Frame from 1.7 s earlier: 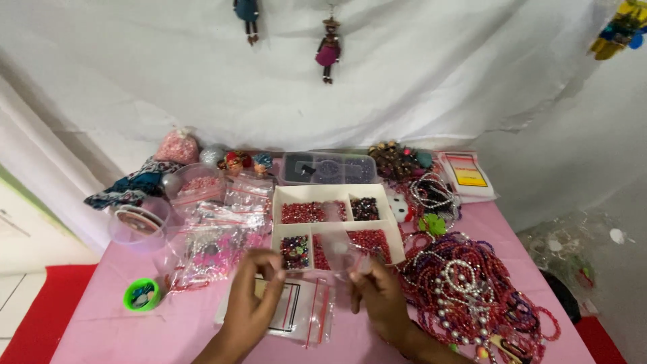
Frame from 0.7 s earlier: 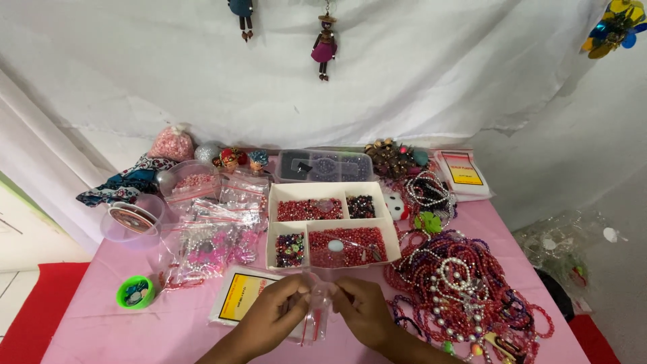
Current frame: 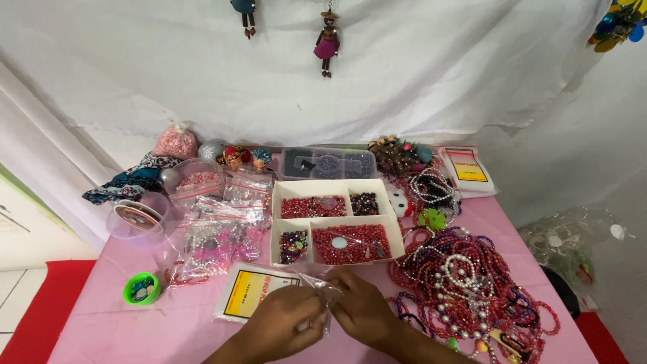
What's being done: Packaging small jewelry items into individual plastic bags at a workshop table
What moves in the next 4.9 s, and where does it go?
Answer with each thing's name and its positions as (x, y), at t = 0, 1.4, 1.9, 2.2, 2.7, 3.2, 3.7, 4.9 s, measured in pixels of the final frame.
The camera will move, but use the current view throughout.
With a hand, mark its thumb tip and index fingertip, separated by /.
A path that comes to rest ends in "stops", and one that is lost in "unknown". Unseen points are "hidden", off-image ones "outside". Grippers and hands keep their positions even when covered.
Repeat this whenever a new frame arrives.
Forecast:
small clear plastic bag: (321, 291) (327, 264) (320, 270) (319, 273) (315, 275) (305, 280) (305, 275) (293, 273)
bunch of red and pearl bead bracelets: (460, 276) (460, 276) (460, 276) (460, 276) (460, 276) (460, 276) (460, 276) (525, 241)
left hand: (323, 317)/(313, 321) (274, 251)/(283, 235) (305, 283)/(303, 277) (296, 268)/(296, 273) (288, 260)/(288, 269) (275, 255)/(275, 276) (277, 262)/(277, 261) (264, 250)/(265, 253)
right hand: (327, 298)/(319, 284) (332, 298)/(333, 260) (351, 286)/(328, 266) (333, 286)/(330, 256) (327, 295)/(326, 252) (330, 292)/(323, 272) (496, 233)/(479, 227) (532, 239)/(529, 213)

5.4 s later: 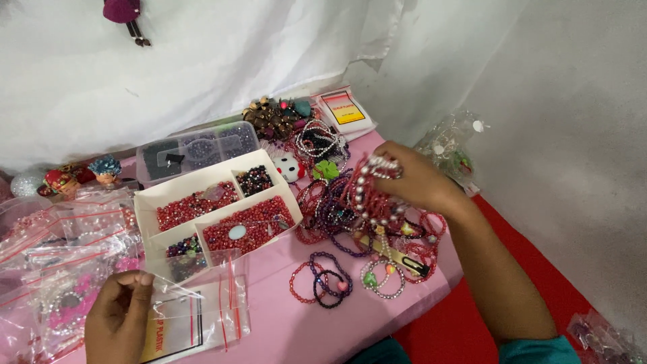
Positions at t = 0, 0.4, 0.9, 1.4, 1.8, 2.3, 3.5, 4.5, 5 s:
small clear plastic bag: (194, 288) (194, 287) (198, 287) (198, 288) (197, 287) (195, 289) (201, 294) (202, 321) (214, 331)
red bead bracelet: hidden hidden hidden hidden hidden hidden (212, 286) (213, 299) (221, 296)
bunch of red and pearl bead bracelets: (376, 192) (356, 206) (356, 206) (360, 204) (358, 209) (352, 219) stops
left hand: (147, 282)/(148, 281) (145, 281)/(147, 281) (151, 283)/(153, 282) (153, 281)/(155, 281) (153, 280)/(151, 279) (152, 279)/(144, 271) (199, 306)/(206, 300) (209, 311)/(211, 298) (206, 308)/(208, 282)
right hand: (374, 184)/(372, 165) (384, 178)/(382, 174) (375, 245)/(369, 200) (393, 182)/(383, 184) (379, 180)/(366, 184) (342, 195)/(341, 195) (230, 257)/(231, 255) (224, 346)/(184, 274) (219, 304)/(221, 305)

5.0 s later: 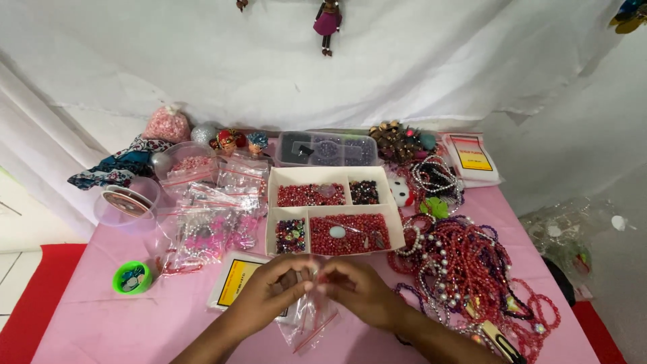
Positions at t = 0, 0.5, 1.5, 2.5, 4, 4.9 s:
small clear plastic bag: (308, 308) (309, 301) (307, 276) (302, 285) (296, 273) (302, 290)
red bead bracelet: (321, 281) (354, 267) (338, 273) (335, 277) (314, 262) (318, 282)
left hand: (310, 285)/(317, 264) (300, 342)/(328, 290) (305, 274)/(313, 272) (306, 282)/(309, 275) (290, 257)/(288, 260) (309, 282)/(315, 273)
right hand: (319, 287)/(318, 288) (353, 239)/(336, 245) (343, 254)/(333, 262) (334, 260)/(328, 271) (329, 275)/(322, 264) (331, 268)/(323, 269)

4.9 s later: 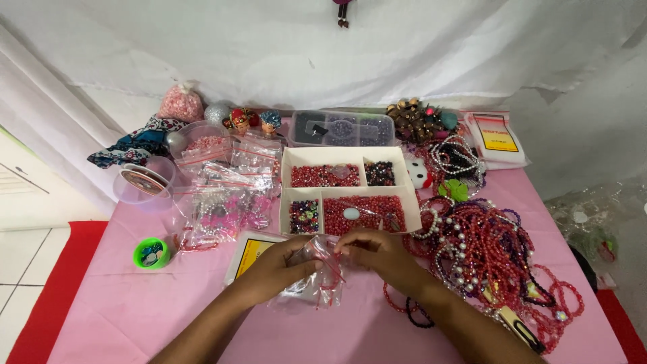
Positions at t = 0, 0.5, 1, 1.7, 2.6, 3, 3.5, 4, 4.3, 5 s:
small clear plastic bag: (313, 271) (310, 272) (314, 280) (313, 285) (314, 283) (315, 287) (315, 289) (313, 284) stops
red bead bracelet: (330, 263) (334, 260) (337, 267) (328, 277) (320, 279) (329, 275) (321, 285) (314, 288) stops
left hand: (320, 263)/(327, 254) (319, 263)/(326, 253) (327, 273)/(339, 251) (323, 269)/(333, 256) (321, 260)/(326, 250) (323, 262)/(330, 244) (323, 264)/(331, 247) (322, 261)/(329, 244) (320, 260)/(328, 245) (318, 254)/(324, 243)
right hand: (343, 250)/(335, 250) (356, 235)/(348, 230) (356, 246)/(348, 242) (343, 254)/(338, 250) (342, 246)/(335, 244) (359, 230)/(351, 225) (346, 244)/(336, 242) (342, 248)/(333, 248) (339, 252)/(328, 252) (329, 266)/(324, 252)

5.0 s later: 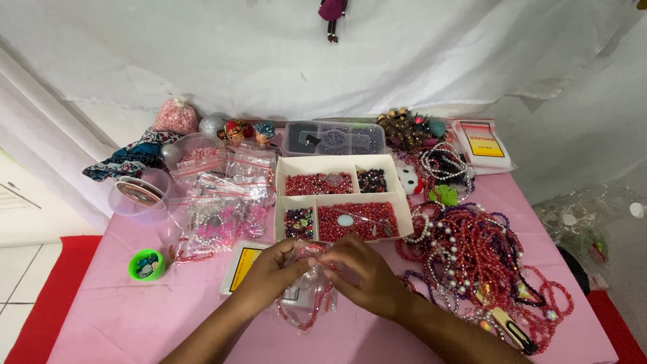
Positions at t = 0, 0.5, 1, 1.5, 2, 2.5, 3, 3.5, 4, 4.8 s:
small clear plastic bag: (306, 290) (308, 291) (311, 289) (318, 282) (312, 287) (325, 289) (318, 282) (313, 284) (326, 283) (337, 293)
red bead bracelet: (307, 294) (307, 293) (309, 291) (317, 283) (311, 295) (325, 297) (317, 292) (310, 294) (326, 294) (337, 302)
left hand: (314, 261)/(320, 250) (316, 263)/(322, 250) (318, 263)/(321, 249) (319, 268)/(325, 260) (317, 267)/(324, 254) (316, 258)/(321, 254) (309, 252)/(308, 248) (308, 252)/(303, 248) (308, 253)/(305, 251) (319, 268)/(311, 269)
right hand: (325, 271)/(320, 258) (330, 270)/(322, 264) (330, 269)/(325, 249) (341, 251)/(331, 243) (328, 271)/(323, 265) (332, 260)/(332, 268) (334, 257)/(334, 245) (333, 259)/(336, 264) (339, 253)/(335, 251) (327, 272)/(324, 267)

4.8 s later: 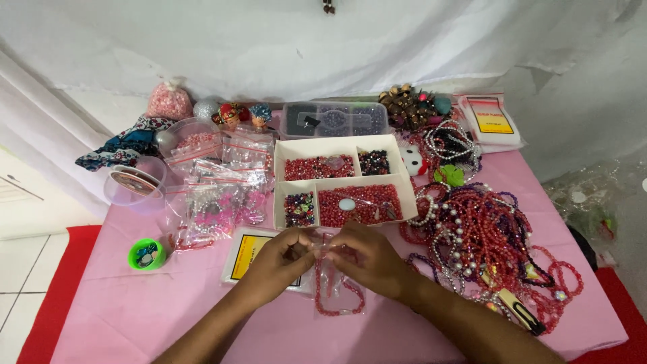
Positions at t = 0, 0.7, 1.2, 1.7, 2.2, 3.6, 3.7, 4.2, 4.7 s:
small clear plastic bag: (338, 278) (337, 282) (337, 276) (334, 275) (332, 291) (325, 292) (325, 292) (325, 281) (324, 278)
red bead bracelet: (338, 287) (337, 291) (336, 283) (333, 282) (332, 300) (323, 305) (324, 305) (326, 292) (324, 286)
left hand: (319, 253)/(311, 255) (321, 258)/(318, 259) (315, 254)/(312, 252) (314, 253)/(311, 250) (323, 262)/(318, 262) (325, 267)/(321, 267) (325, 269)/(321, 268) (315, 260)/(307, 261) (309, 254)/(301, 257)
right hand: (326, 258)/(323, 253) (323, 259)/(322, 257) (365, 222)/(362, 217) (357, 259)/(354, 256) (324, 266)/(324, 259) (329, 270)/(330, 269) (328, 272)/(329, 270) (334, 266)/(333, 263) (336, 260)/(335, 257)

